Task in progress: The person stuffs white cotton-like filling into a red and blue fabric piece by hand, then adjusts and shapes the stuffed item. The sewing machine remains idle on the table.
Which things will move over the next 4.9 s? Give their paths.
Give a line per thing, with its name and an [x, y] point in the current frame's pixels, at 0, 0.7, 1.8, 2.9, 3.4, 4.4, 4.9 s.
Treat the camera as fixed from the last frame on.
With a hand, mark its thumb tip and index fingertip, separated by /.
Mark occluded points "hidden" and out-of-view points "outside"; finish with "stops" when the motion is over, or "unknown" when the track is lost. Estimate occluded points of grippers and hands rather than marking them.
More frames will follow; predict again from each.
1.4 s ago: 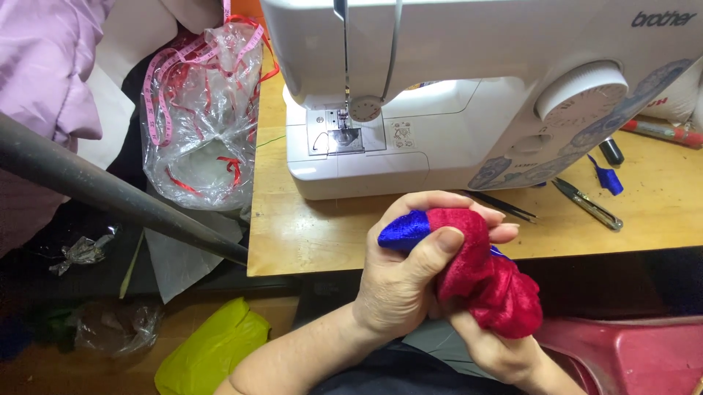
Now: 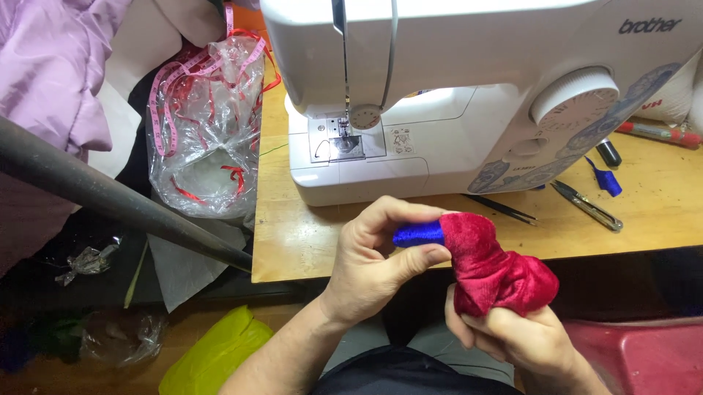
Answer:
red and blue velvet fabric piece: [481, 263] [473, 265] [466, 245] [433, 226] [404, 245] [374, 237] [382, 232]
left hand: [446, 261]/[435, 217] [453, 233]/[455, 206] [445, 229]/[464, 205] [389, 220]/[379, 183] [352, 239]/[349, 203] [326, 230]/[323, 207] [320, 224]/[318, 207]
right hand: [459, 313]/[470, 344] [445, 304]/[437, 327] [444, 278]/[451, 318] [446, 225]/[461, 212] [415, 243]/[427, 221] [408, 229]/[405, 226] [436, 251]/[410, 222]

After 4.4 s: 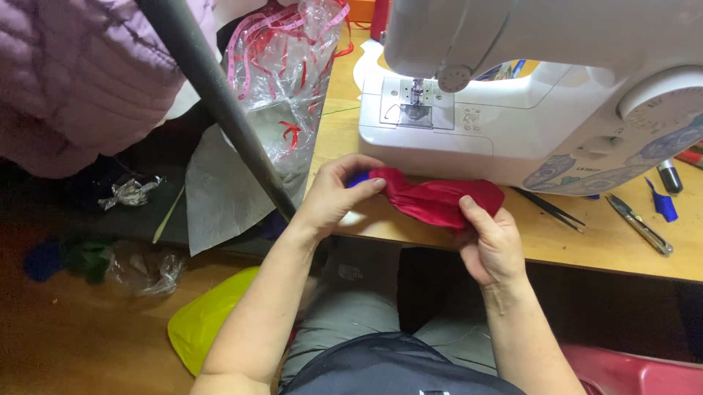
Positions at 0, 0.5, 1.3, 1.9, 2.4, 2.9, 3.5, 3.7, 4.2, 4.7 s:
red and blue velvet fabric piece: [428, 200] [441, 194] [461, 181] [448, 185] [435, 185] [435, 183] [435, 188] [437, 188] [441, 191] [439, 198]
left hand: [386, 183]/[385, 162] [380, 177]/[379, 162] [444, 171]/[447, 183] [432, 196]/[431, 187] [215, 143]/[214, 135] [277, 140]/[281, 125] [284, 126]/[279, 140] [286, 106]/[266, 122] [283, 120]/[277, 127] [265, 136]/[262, 119]
right hand: [463, 199]/[461, 195] [494, 218]/[474, 186] [462, 192]/[467, 184] [455, 183]/[455, 177] [448, 177]/[454, 174] [449, 181]/[455, 174] [455, 197]/[452, 184] [462, 192]/[458, 179] [462, 200]/[463, 180] [464, 206]/[462, 191]

